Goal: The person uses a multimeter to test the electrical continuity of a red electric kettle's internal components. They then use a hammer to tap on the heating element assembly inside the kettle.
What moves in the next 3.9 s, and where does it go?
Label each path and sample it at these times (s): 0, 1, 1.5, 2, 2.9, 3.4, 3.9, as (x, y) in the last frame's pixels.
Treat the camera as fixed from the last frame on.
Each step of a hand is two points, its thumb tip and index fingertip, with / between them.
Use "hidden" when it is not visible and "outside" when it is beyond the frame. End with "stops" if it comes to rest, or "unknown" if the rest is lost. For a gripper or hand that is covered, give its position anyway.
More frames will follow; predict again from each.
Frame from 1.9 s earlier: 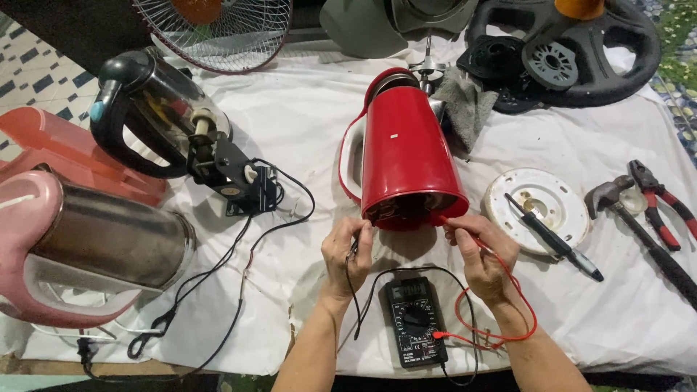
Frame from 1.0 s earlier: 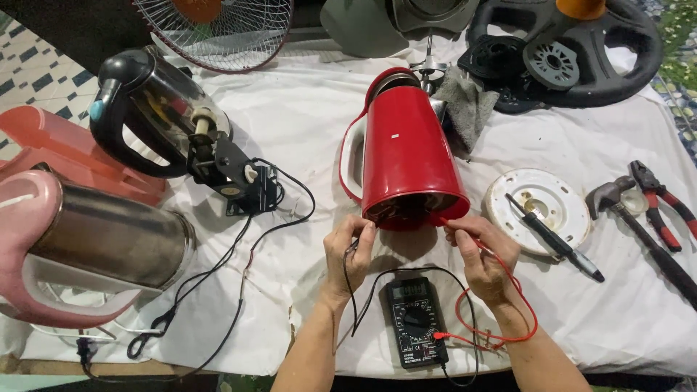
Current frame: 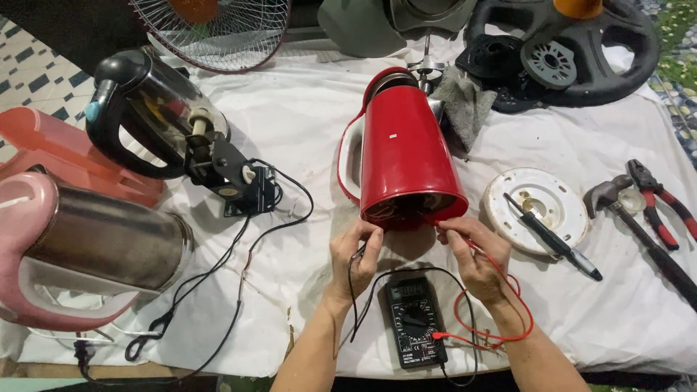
black multimeter probe: (360, 248) (362, 249) (368, 242) (382, 228) (378, 236) (373, 237) (370, 240)
red multimeter probe: (449, 231) (449, 230) (462, 222) (462, 206) (458, 213) stops
left hand: (377, 228)/(381, 234) (378, 228)/(382, 230) (389, 221)/(385, 220) (408, 210)/(401, 206) (397, 218)/(392, 221) (391, 218)/(387, 220) (388, 219)/(386, 221)
right hand: (453, 226)/(440, 224) (456, 228)/(444, 223) (451, 217)/(449, 208) (447, 198)/(444, 196) (443, 205)/(439, 209) (437, 206)/(435, 211) (445, 208)/(438, 216)

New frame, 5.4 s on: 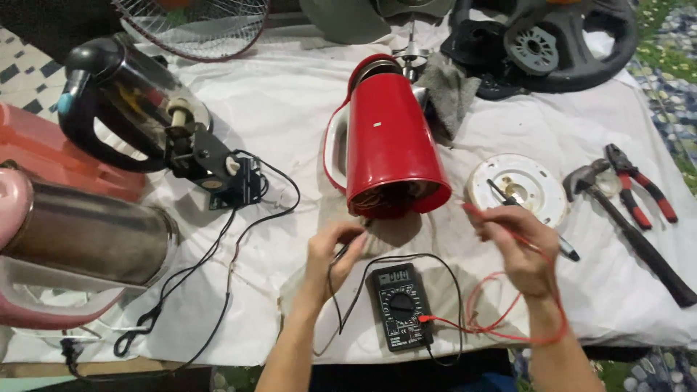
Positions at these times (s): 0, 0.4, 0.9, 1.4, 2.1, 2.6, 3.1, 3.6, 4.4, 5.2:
red multimeter probe: (482, 218) (468, 241) stops
black-handled screwdriver: (509, 200) (509, 200) (521, 200) (582, 225) (568, 197) (568, 220) stops
white round kettle base cover: (519, 191) (519, 191) (519, 191) (519, 191) (519, 191) (499, 165) (482, 164) stops
left hand: (364, 236)/(365, 230) (331, 270)/(349, 256) (319, 233)/(322, 212) (370, 219)/(357, 203) (434, 243)/(427, 221) (373, 210)/(366, 199) (358, 207)/(344, 182) (357, 198)/(340, 171) (362, 207)/(354, 171) (382, 202)/(354, 171)
right hand: (487, 221)/(481, 215) (477, 247)/(466, 234) (518, 214)/(528, 198) (567, 229)/(574, 240) (560, 206)/(563, 192) (503, 203)/(511, 186) (501, 167)/(519, 153) (443, 199)/(460, 160) (413, 219)/(427, 207) (397, 199)/(416, 195)

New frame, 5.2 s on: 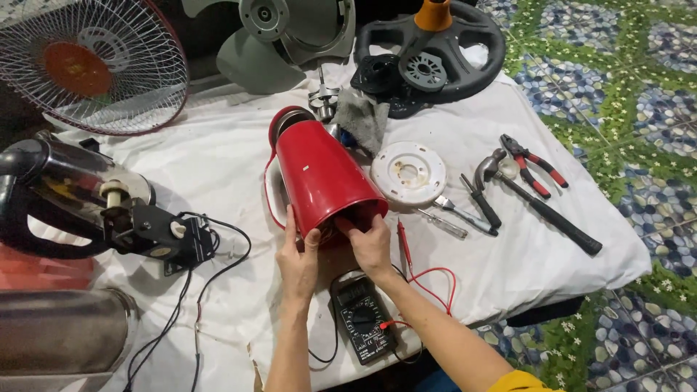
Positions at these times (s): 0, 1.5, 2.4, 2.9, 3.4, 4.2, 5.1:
red electric kettle: (322, 180) (320, 167) (319, 163) stops
black-handled screwdriver: (481, 203) (481, 203) (481, 203) (481, 203) (471, 188) (368, 223) (361, 224)
left hand: (318, 228)/(291, 206) (304, 232)/(291, 214) (315, 236)/(299, 231) (303, 239)/(290, 231) (302, 238)/(292, 230) (298, 225)/(280, 195) (296, 222)/(280, 194)
right hand: (336, 222)/(353, 214) (340, 221)/(347, 207) (384, 211)/(387, 207) (402, 227)/(408, 226) (463, 214)/(468, 205) (376, 229)/(375, 218) (369, 229)/(370, 229)

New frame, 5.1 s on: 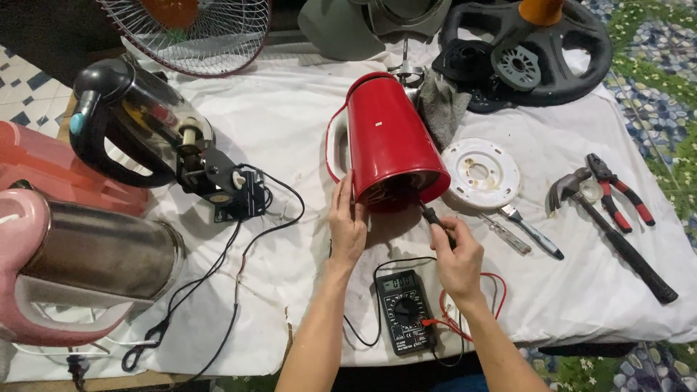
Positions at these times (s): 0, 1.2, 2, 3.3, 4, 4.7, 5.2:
red electric kettle: (390, 142) (405, 118) (416, 193) (420, 202) (423, 219) (414, 220) (410, 210)
black-handled screwdriver: (432, 218) (501, 178) (510, 194) (469, 176) (457, 192) (433, 217) (426, 194)
left hand: (360, 200)/(352, 169) (345, 77)/(348, 76) (361, 167)/(370, 144) (359, 180)/(369, 147) (366, 196)/(380, 162) (352, 197)/(368, 162) (346, 183)/(363, 154)
right hand: (435, 224)/(434, 225) (481, 181)/(484, 159) (490, 202)/(497, 178) (454, 174)/(453, 161) (436, 189)/(434, 176) (422, 221)/(410, 212) (421, 203)/(411, 181)

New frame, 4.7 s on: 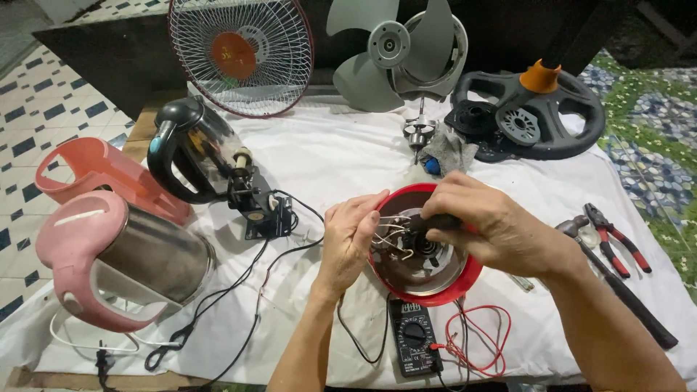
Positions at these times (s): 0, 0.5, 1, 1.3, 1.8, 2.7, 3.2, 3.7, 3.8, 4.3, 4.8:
red electric kettle: (423, 244) (420, 236) (418, 238) (413, 232) (416, 228) (418, 231) (418, 232) (418, 234) stops
black-handled screwdriver: (438, 223) (433, 209) (429, 193) (437, 212) (466, 200) (483, 243) (470, 255) (458, 243) (456, 248) (448, 242) (454, 241)
left hand: (375, 213)/(388, 188) (370, 202)/(384, 182) (368, 201)/(384, 181) (363, 196)/(379, 178) (364, 192)/(379, 176) (366, 198)/(381, 184) (367, 198)/(383, 184) (368, 200)/(384, 186) stops
right hand: (429, 234)/(421, 225) (429, 221)/(422, 203) (404, 202)/(416, 190) (424, 225)/(414, 212) (448, 206)/(454, 191) (472, 248)/(477, 235) (456, 273)/(458, 256) (463, 251)/(445, 226) (453, 262)/(436, 234) (447, 256)/(433, 233) (442, 257)/(439, 230)

